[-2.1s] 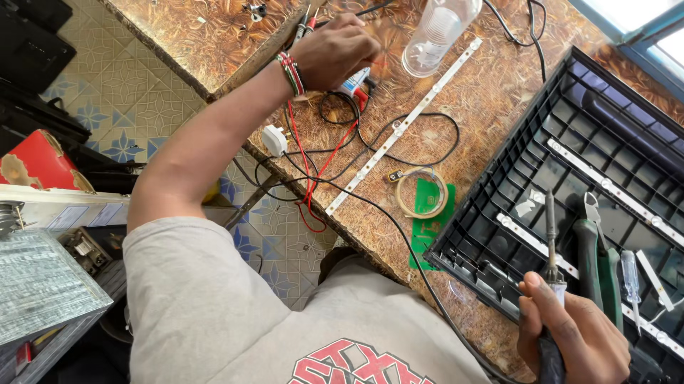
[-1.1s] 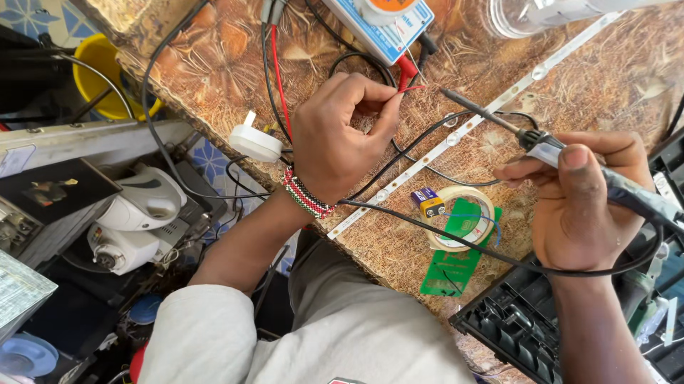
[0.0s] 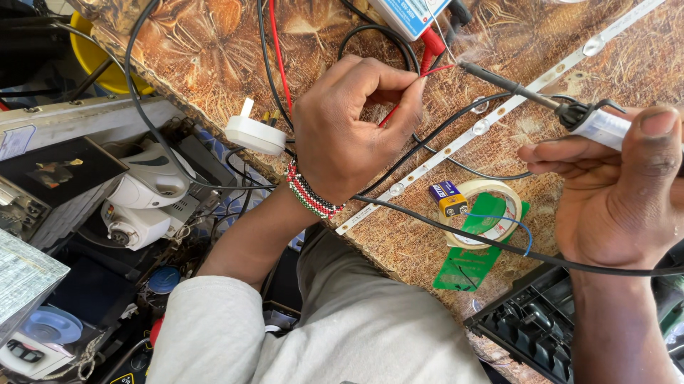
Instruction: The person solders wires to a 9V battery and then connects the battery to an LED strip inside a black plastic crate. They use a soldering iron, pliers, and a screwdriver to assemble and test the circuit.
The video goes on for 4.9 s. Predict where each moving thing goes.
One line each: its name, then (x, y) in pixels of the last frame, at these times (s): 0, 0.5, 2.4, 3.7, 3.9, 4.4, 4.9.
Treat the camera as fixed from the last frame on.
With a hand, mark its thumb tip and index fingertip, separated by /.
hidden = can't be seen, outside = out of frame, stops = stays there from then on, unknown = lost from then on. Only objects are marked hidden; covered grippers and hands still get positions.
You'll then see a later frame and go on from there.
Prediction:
soldering iron: (596, 124) (595, 123) outside (529, 348) (524, 320) (516, 309) (514, 308)
short red wire: (419, 77) (420, 75) hidden (444, 227) (445, 220) stops
left hand: (417, 79)/(411, 89) (415, 80)/(409, 90) outside (438, 229)/(435, 233) (436, 221)/(434, 229) (435, 215)/(434, 227) (434, 216)/(434, 225)
right hand: (660, 126)/(619, 119) (654, 129)/(612, 116) outside (527, 362)/(527, 336) (540, 338)/(548, 319) (523, 323)/(526, 299) (520, 323)/(526, 301)

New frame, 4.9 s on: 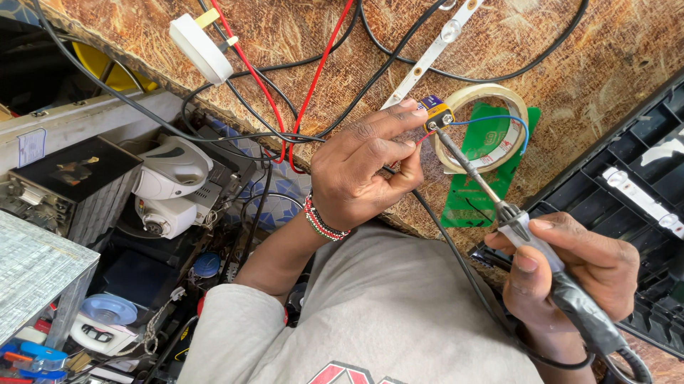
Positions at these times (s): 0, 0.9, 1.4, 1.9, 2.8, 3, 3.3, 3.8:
soldering iron: (524, 235) (512, 238) (509, 239) (521, 237) (513, 234) (514, 235) (520, 237) (521, 238)
right hand: (529, 249)/(539, 225) (505, 252)/(520, 238) (503, 256)/(515, 240) (516, 254)/(528, 238) (506, 250)/(517, 233) (514, 252)/(527, 232) (519, 255)/(529, 235) (520, 255)/(527, 235)

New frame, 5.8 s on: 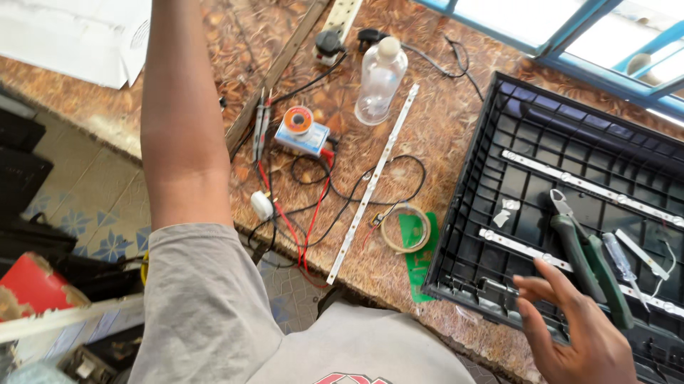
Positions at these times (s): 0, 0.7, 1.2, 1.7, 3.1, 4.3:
purple and yellow 9V battery: (377, 220) (377, 220) (377, 220) (375, 221) (548, 220) (527, 173)
short red wire: hidden (363, 242) (366, 247) hidden (527, 223) (525, 169)
short blue wire: (402, 213) (402, 213) (402, 213) (392, 215) hidden (533, 198)
right hand: (523, 303)/(538, 252) (510, 281)/(517, 253) (436, 256)/(435, 239) (399, 205)/(395, 205) (559, 219)/(546, 215) (567, 171)/(555, 175)

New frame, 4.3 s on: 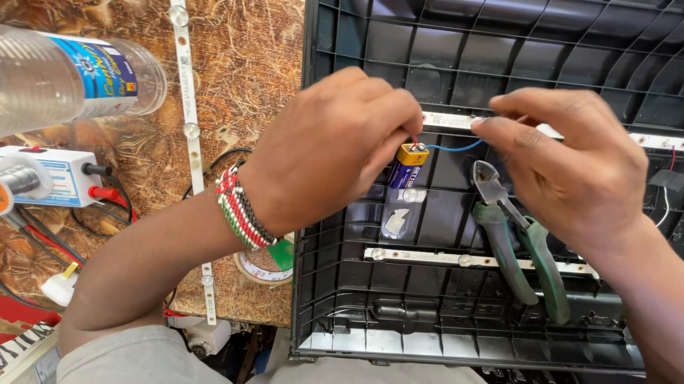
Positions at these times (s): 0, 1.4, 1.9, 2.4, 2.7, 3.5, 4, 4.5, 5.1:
purple and yellow 9V battery: (407, 165) (460, 133) (454, 134) (453, 133) (453, 133) (452, 134) (453, 128) (487, 154) (518, 180)
short red wire: (415, 139) (469, 101) (457, 102) (443, 101) (441, 101) (440, 102) (458, 98) (500, 187) (540, 176)
short blue wire: (454, 148) (518, 142) (517, 140) (513, 128) (512, 128) (512, 130) (515, 125) (521, 106) (500, 173)
left hand: (400, 130)/(402, 137) (456, 96)/(474, 90) (440, 98)/(458, 91) (412, 98)/(440, 90) (398, 100)/(436, 94) (418, 100)/(436, 95) (445, 104)/(463, 96) (463, 94)/(542, 45) (477, 166)/(478, 178)
right hand: (506, 110)/(478, 129) (543, 111)/(555, 92) (542, 116)/(551, 100) (535, 124)/(546, 104) (539, 124)/(550, 103) (535, 123)/(546, 107) (546, 121)/(559, 94) (508, 178)/(495, 167) (557, 168)/(550, 153)

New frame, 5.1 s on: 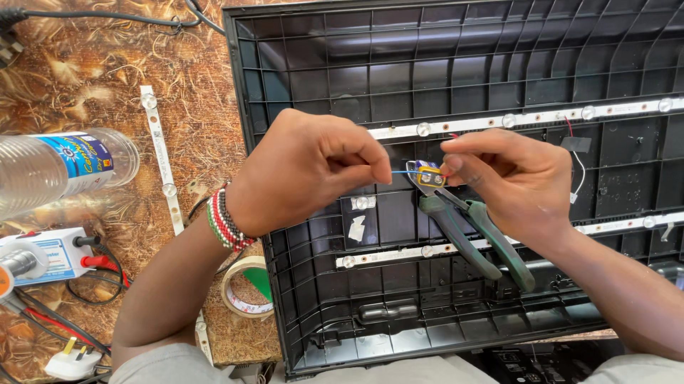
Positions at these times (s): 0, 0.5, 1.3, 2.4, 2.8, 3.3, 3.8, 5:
purple and yellow 9V battery: (429, 175) (413, 146) (404, 144) (405, 143) (404, 143) (404, 143) (405, 142) (506, 181)
short red wire: (447, 169) (431, 125) (425, 123) (429, 122) (426, 122) (425, 122) (424, 122) (536, 177)
short blue wire: (401, 172) (386, 127) (371, 126) (372, 127) (373, 128) (373, 127) (373, 128) (479, 170)
left hand: (383, 171)/(384, 180) (357, 127)/(344, 143) (337, 133)/(342, 130) (335, 133)/(347, 132) (339, 131)/(346, 131) (338, 134)/(348, 132) (339, 134)/(348, 132) (445, 161)/(459, 162)
right hand: (452, 159)/(447, 149) (450, 119)/(441, 125) (441, 115)/(438, 118) (442, 115)/(444, 118) (440, 115)/(441, 117) (439, 118)/(439, 120) (440, 116)/(439, 119) (555, 165)/(556, 163)

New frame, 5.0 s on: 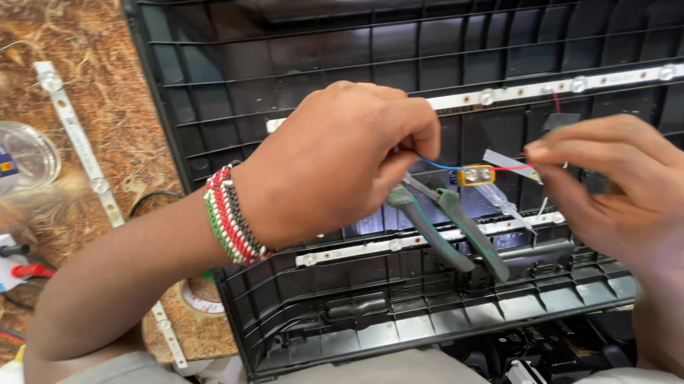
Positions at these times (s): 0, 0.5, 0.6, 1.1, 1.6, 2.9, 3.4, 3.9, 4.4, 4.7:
purple and yellow 9V battery: (477, 176) (470, 122) stops
short red wire: (513, 167) (493, 98) stops
short blue wire: (442, 166) (441, 96) (434, 94) stops
left hand: (404, 155)/(419, 158) (391, 101)/(412, 96) (391, 96)/(414, 92) (395, 90)/(427, 68) (401, 93)/(430, 70) (398, 97)/(431, 75) (398, 97)/(426, 78) (404, 96)/(426, 79) stops
right hand: (536, 153)/(536, 151) (516, 87)/(512, 89) (516, 90)/(512, 90) (512, 88)/(512, 92) (512, 91)/(514, 90) (511, 87)/(511, 92) stops

